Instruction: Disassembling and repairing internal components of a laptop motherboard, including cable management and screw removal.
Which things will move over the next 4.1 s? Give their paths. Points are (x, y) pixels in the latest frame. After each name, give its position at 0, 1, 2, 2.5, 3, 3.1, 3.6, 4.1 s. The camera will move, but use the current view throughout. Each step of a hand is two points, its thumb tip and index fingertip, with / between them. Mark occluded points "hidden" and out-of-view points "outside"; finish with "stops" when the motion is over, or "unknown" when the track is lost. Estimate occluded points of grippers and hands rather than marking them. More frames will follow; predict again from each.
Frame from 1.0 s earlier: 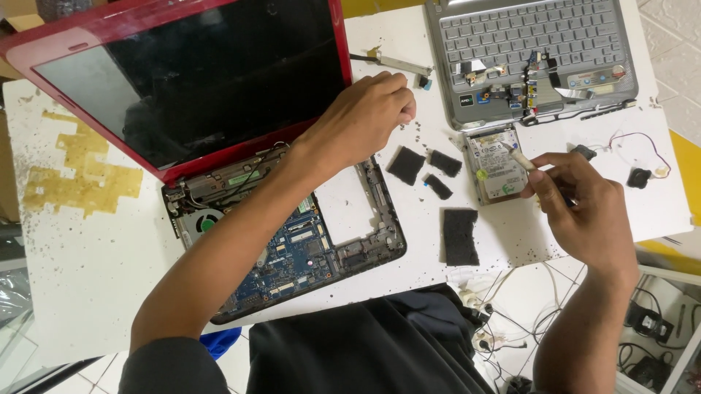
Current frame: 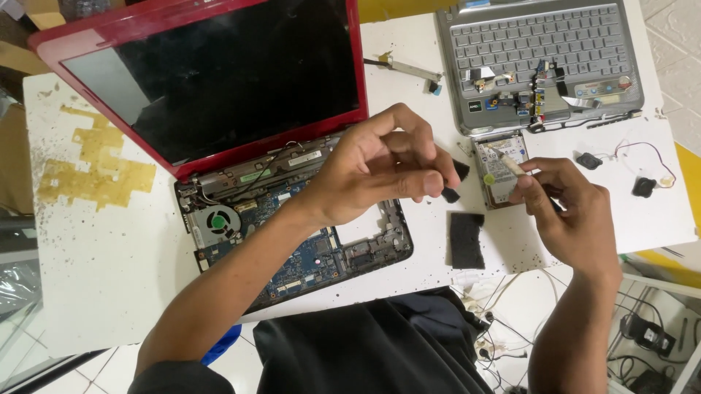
screwdriver with blue handle: (522, 176) (507, 206) (666, 195) hidden hidden hidden (603, 210) (604, 205)
left hand: (432, 186)/(426, 159) (409, 228)/(402, 168) (268, 190)/(265, 183) (262, 199)/(261, 186) (296, 184)/(300, 177) (296, 188)/(302, 181) (303, 187)/(309, 180) (298, 194)/(309, 182)
right hand: (522, 184)/(523, 173) (506, 212)/(508, 197) (687, 198)/(660, 184) (623, 203)/(606, 206) (617, 204)/(598, 209) (630, 209)/(604, 206) (627, 211)/(608, 204) (622, 196)/(599, 204)

